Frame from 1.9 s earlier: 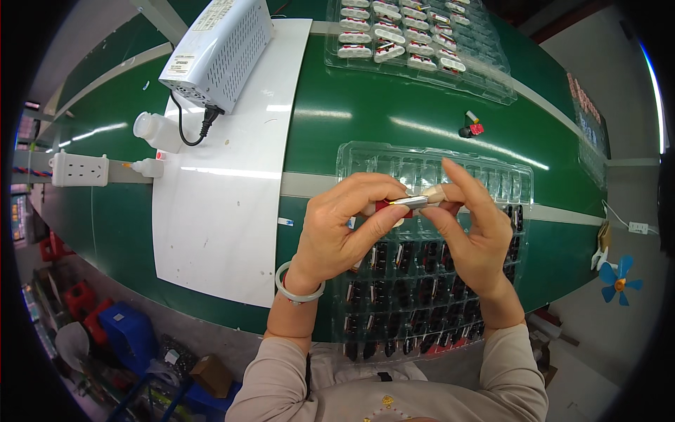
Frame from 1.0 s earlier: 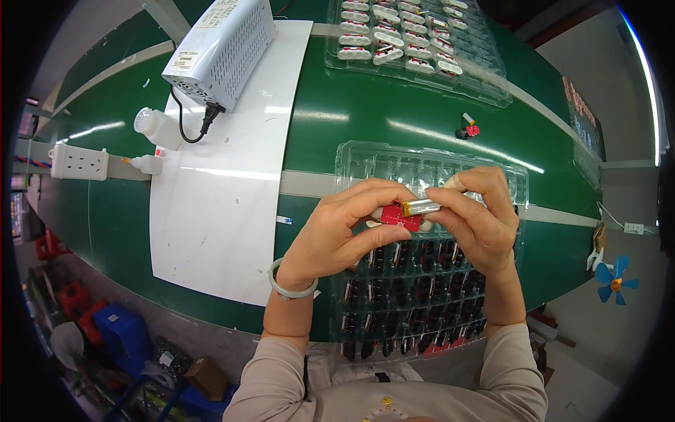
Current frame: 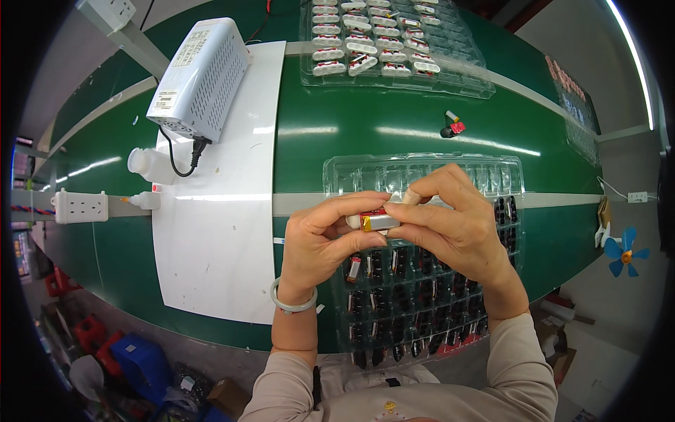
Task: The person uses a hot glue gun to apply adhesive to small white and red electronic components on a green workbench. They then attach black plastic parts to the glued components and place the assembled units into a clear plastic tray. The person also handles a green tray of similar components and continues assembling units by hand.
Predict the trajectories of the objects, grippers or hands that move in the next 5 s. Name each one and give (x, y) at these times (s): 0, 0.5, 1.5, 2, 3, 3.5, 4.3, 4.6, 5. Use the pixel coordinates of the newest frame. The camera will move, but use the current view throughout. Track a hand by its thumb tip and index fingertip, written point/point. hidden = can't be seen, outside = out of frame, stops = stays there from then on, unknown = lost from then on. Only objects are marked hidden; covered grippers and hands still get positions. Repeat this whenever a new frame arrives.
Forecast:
white earpiece with red circuit board and battery: (376, 220) (381, 220) (343, 184) (369, 227) (381, 216) (376, 236) stops
white earpiece with red circuit board and battery: hidden hidden (375, 229) (415, 263) (402, 222) stops
black earpiece with red circuit board and battery: (454, 128) (454, 128) (454, 128) (454, 128) (457, 128) (409, 181) (343, 180) (335, 174) (329, 171)
left hand: (381, 242)/(378, 204) (385, 241)/(382, 201) (342, 185)/(337, 163) (373, 223)/(376, 208) (387, 224)/(389, 199) (378, 191)/(393, 182) (367, 193)/(373, 163) (363, 191)/(364, 164) (359, 187)/(361, 167)
right hand: (403, 235)/(396, 210) (406, 232)/(404, 213) (386, 226)/(382, 194) (415, 258)/(415, 268) (454, 124)/(470, 118) (418, 200)/(414, 189) (400, 213)/(389, 190) (401, 210)/(384, 187) (397, 208)/(378, 185)

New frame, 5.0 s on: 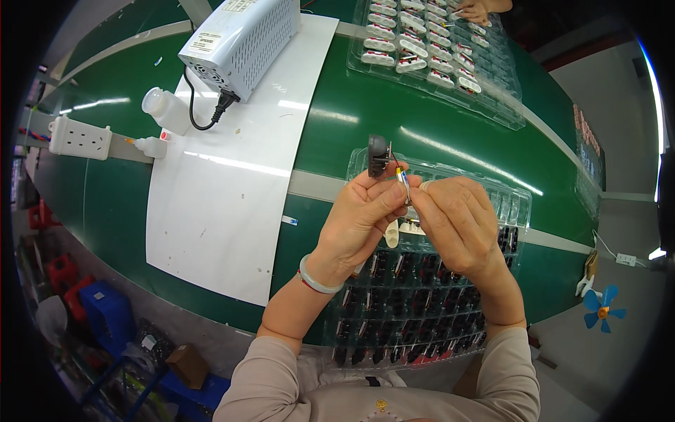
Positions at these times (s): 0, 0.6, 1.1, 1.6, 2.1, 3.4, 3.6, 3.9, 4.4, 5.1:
black earpiece with red circuit board and battery: (383, 161) (397, 173) (436, 227) outside hidden hidden hidden hidden hidden hidden
left hand: (400, 185)/(402, 165) (409, 190)/(411, 172) (422, 214)/(426, 187) (442, 340)/(448, 292) outside/(390, 413) outside outside outside outside outside
right hand: (429, 215)/(423, 188) (431, 218)/(430, 202) (450, 238)/(453, 229) (481, 361)/(489, 368) outside outside outside outside outside outside

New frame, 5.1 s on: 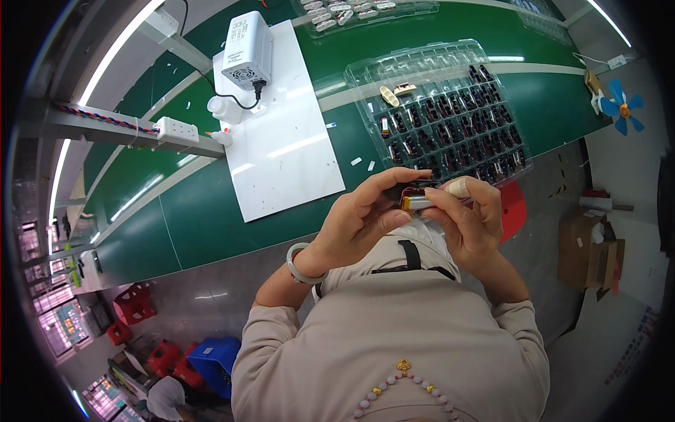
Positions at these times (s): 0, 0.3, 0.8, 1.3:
black earpiece with red circuit board and battery: (415, 195) (416, 192) (412, 186) (410, 180)
left hand: (408, 219)/(412, 172) (410, 211)/(415, 167) (407, 203)/(413, 162) (405, 197)/(412, 159)
right hand: (420, 216)/(430, 193) (419, 213)/(432, 189) (417, 210)/(428, 184) (419, 204)/(427, 179)

